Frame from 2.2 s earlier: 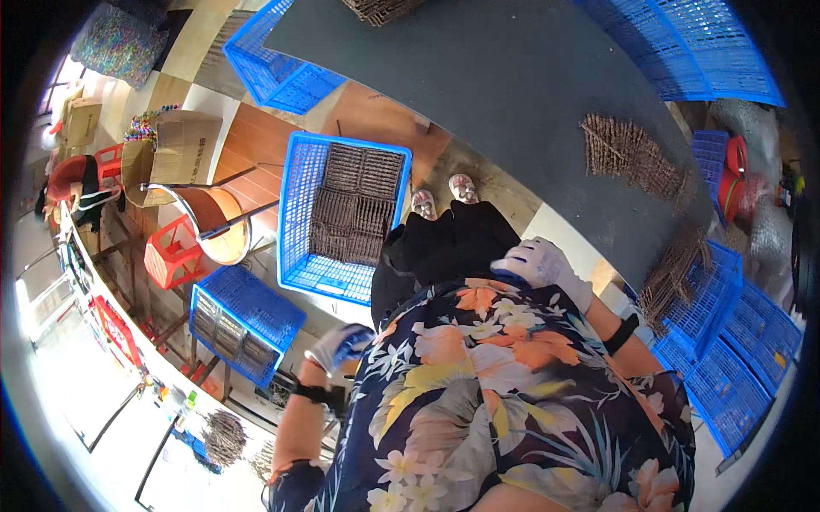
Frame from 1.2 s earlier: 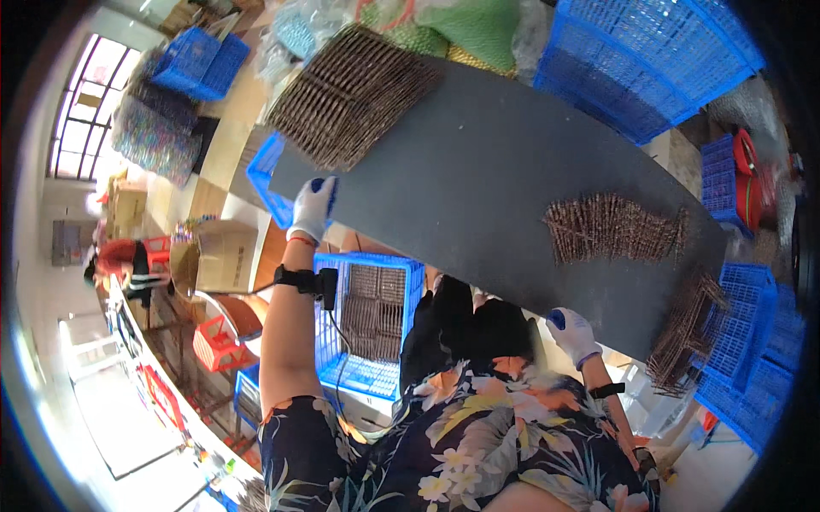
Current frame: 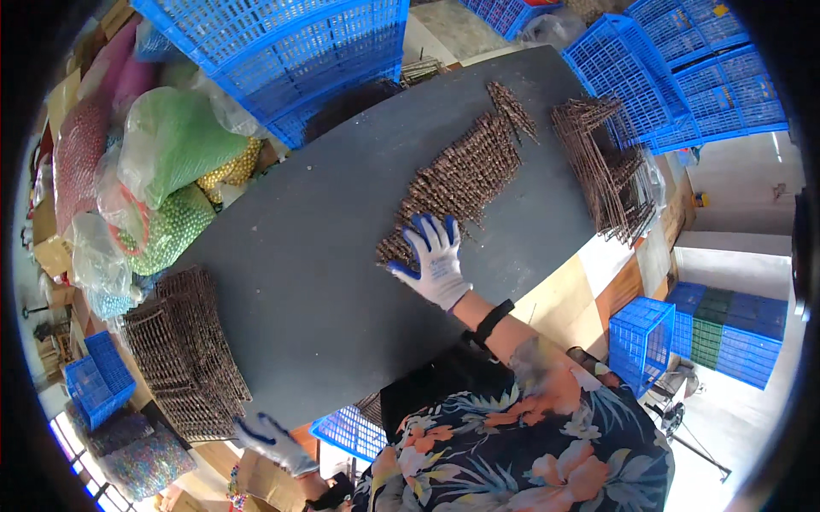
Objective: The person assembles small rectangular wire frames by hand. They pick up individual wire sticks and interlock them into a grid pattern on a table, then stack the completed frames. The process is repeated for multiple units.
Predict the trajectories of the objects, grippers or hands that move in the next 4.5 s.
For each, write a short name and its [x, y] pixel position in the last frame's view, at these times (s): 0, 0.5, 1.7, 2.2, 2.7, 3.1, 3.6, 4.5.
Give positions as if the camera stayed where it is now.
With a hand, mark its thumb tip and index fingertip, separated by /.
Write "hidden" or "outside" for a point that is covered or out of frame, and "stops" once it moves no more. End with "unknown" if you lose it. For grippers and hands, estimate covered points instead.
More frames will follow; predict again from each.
pile of brown twisted sticks: [454, 186] [440, 211] [443, 206] [453, 172] [470, 132] stops
rectangular wire frame with twisted sticks: [167, 369] [167, 369] [167, 369] [167, 369] [167, 369] [167, 369] [167, 369] [190, 337]
left hand: [259, 418]/[235, 417] [394, 302]/[354, 306] [389, 278]/[356, 294] [445, 171]/[389, 195] [459, 130]/[421, 141] [435, 136]/[413, 138] [237, 356]/[216, 360] [212, 407]/[215, 418]
right hand: [396, 266]/[411, 227] [497, 114]/[502, 90] [507, 141]/[514, 117] [471, 169]/[479, 127] [506, 114]/[506, 89] [510, 97]/[510, 77] [487, 150]/[480, 131] [300, 357]/[282, 344]

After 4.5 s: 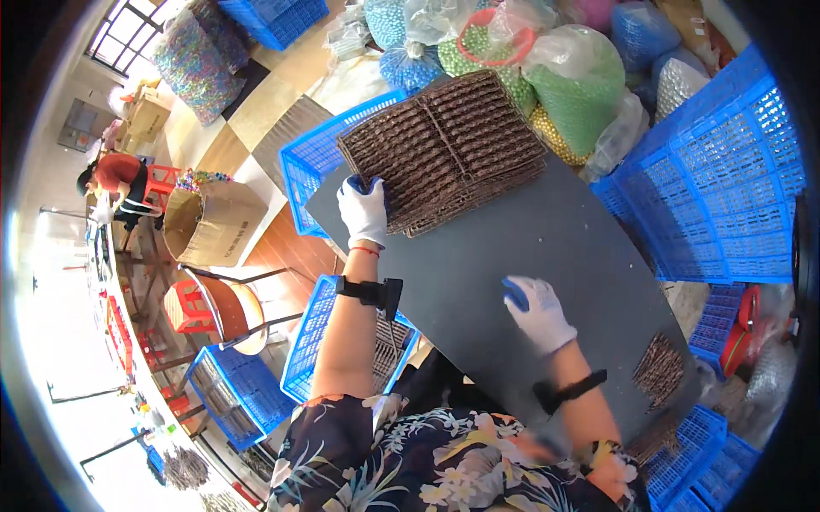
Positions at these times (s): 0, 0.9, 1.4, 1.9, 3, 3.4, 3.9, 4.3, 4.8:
rectangular wire frame with twisted sticks: [441, 143] [441, 142] [430, 146] [520, 316] [523, 326] [530, 323] [538, 332] [526, 322] [524, 320]
left hand: [377, 180]/[355, 182] [365, 190]/[367, 181] [348, 191]/[338, 181] [452, 298]/[458, 297] [473, 326]/[469, 317] [480, 316]/[477, 303] [509, 341]/[502, 324] [492, 308]/[484, 297] [474, 309]/[467, 296]
right hand: [508, 302]/[512, 279] [522, 127]/[544, 114] [550, 179]/[556, 163] [578, 357]/[579, 355] [526, 339]/[540, 319] [539, 314]/[553, 297] [535, 315]/[546, 300] [544, 318]/[559, 302] [539, 327]/[556, 313]

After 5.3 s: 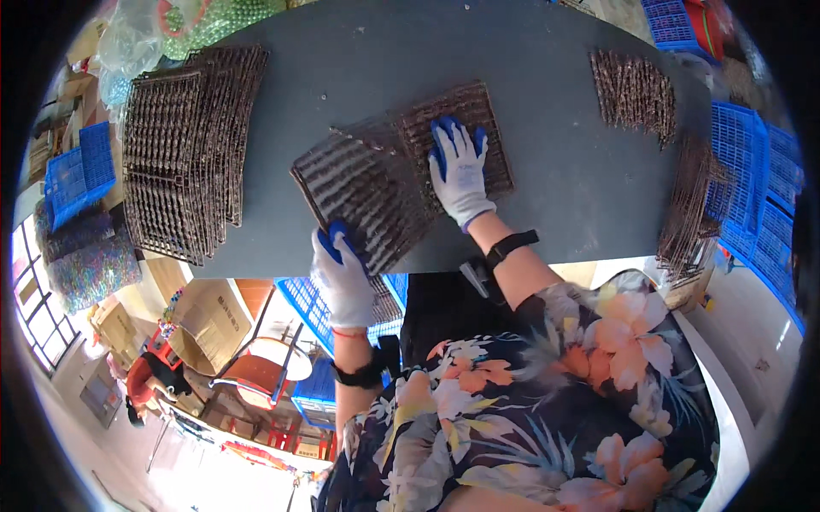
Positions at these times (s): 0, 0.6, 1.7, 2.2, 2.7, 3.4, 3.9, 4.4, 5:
rectangular wire frame with twisted sticks: [407, 173] [398, 171] [409, 165] [410, 171] [405, 180] [426, 170] [420, 180] [428, 175] [423, 190]
left hand: [334, 234]/[322, 225] [317, 220]/[316, 216] [398, 169]/[363, 138] [399, 172]/[367, 140] [397, 176]/[376, 145] [426, 205]/[403, 161] [409, 193]/[398, 161] [421, 197]/[405, 160] [417, 193]/[405, 162]
right hand: [433, 155]/[438, 125] [469, 141]/[491, 115] [487, 149]/[488, 146] [489, 153]/[487, 151] [465, 191]/[472, 181] [506, 146]/[503, 145] [499, 209]/[503, 194] [501, 189]/[502, 184] [483, 256]/[491, 233]

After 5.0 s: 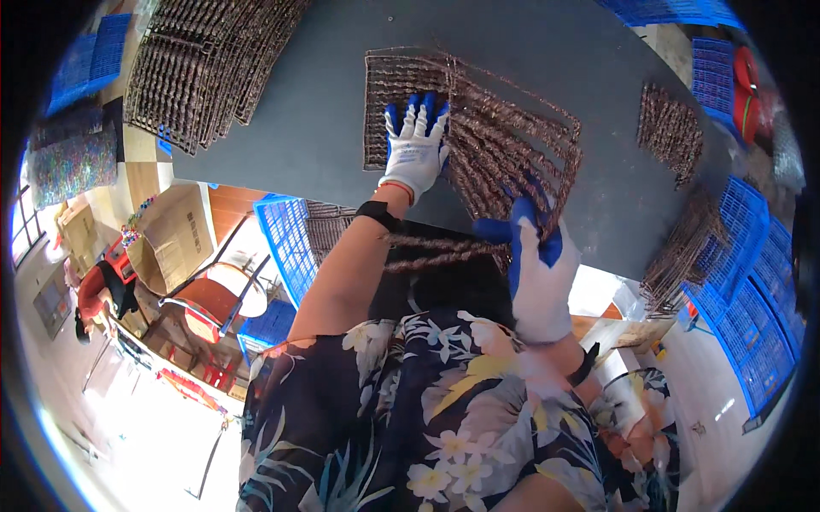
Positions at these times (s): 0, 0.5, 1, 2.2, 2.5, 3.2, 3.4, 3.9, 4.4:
rectangular wire frame with twisted sticks: [461, 138] [482, 129] [456, 148] [487, 122] [491, 126] [490, 118] [479, 106] [441, 90] [439, 88]
left hand: [443, 145]/[441, 111] [458, 142]/[455, 95] [442, 119]/[467, 83] [412, 111]/[384, 74] [531, 146]/[525, 93] [518, 101]/[500, 61] [498, 89]/[488, 68] [426, 83]/[441, 70] [435, 67]/[443, 41]
right hand: [524, 213]/[530, 196] [562, 165]/[558, 159] [505, 237]/[512, 214] [574, 146]/[569, 140] [571, 151]/[569, 144] [551, 159]/[568, 135] [479, 160]/[539, 115] [379, 137]/[456, 84] [372, 141]/[430, 84]

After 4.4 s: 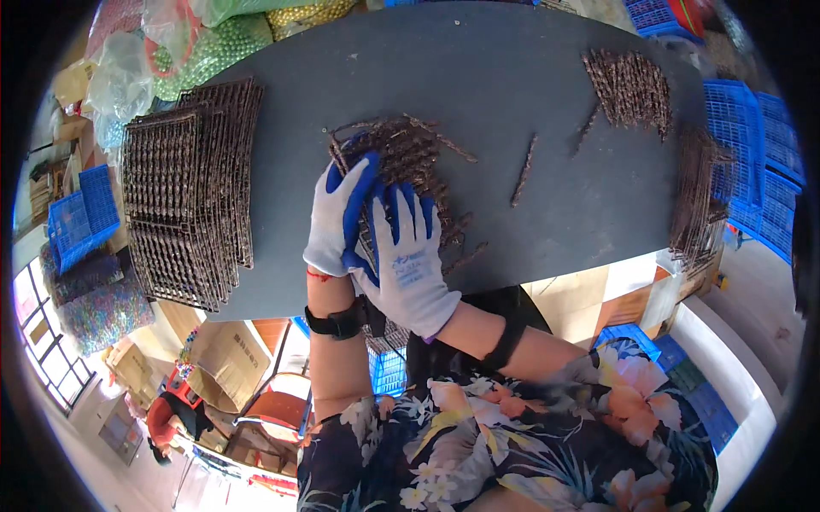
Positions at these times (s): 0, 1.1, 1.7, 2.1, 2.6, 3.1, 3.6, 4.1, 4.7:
rectangular wire frame with twisted sticks: [388, 196] [385, 209] [389, 205] [387, 213] [383, 222] [379, 231] [378, 232] [377, 233] [369, 238]
left hand: [371, 187]/[372, 147] [338, 169]/[353, 153] [337, 169]/[349, 153] [360, 177]/[359, 152] [368, 174]/[352, 156] [380, 196]/[349, 162] [368, 214]/[363, 177] [385, 196]/[355, 166] [337, 214]/[331, 186]
right hand: [356, 263]/[378, 196] [413, 182]/[405, 122] [429, 130]/[429, 103] [410, 144]/[398, 125] [400, 163]/[391, 142] [394, 164]/[385, 150] [388, 159]/[381, 145] [384, 155]/[381, 143] [372, 158]/[369, 147]

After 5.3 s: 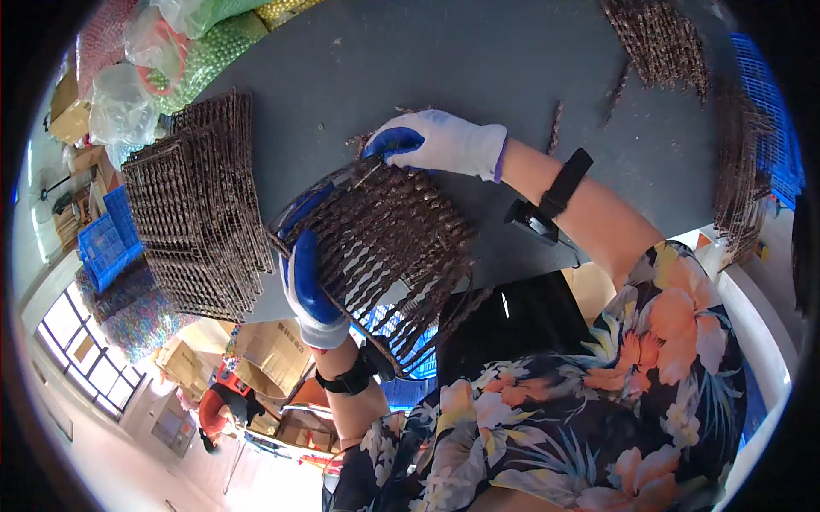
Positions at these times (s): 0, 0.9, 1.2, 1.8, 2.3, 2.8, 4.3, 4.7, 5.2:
rectangular wire frame with twisted sticks: [372, 253] [367, 259] [370, 267] [355, 259] [348, 260] [353, 263] [345, 264] [349, 240] [376, 231]
handful of brown twisted sticks: hidden hidden hidden [373, 211] [361, 223] [360, 230] [395, 243] [431, 254] [486, 224]
left hand: [306, 239]/[317, 207] [363, 272]/[320, 233] [359, 278]/[331, 243] [335, 254]/[333, 224] [334, 250]/[316, 216] [323, 255]/[325, 226] [337, 216]/[349, 191] [363, 201]/[370, 181] [415, 203]/[415, 195]
right hand: [392, 164]/[374, 142] [385, 186]/[368, 172] [379, 187]/[359, 181] [393, 227]/[374, 168] [388, 249]/[352, 184] [385, 254]/[343, 192] [405, 260]/[394, 249] [432, 275]/[420, 271] [502, 239]/[486, 213]

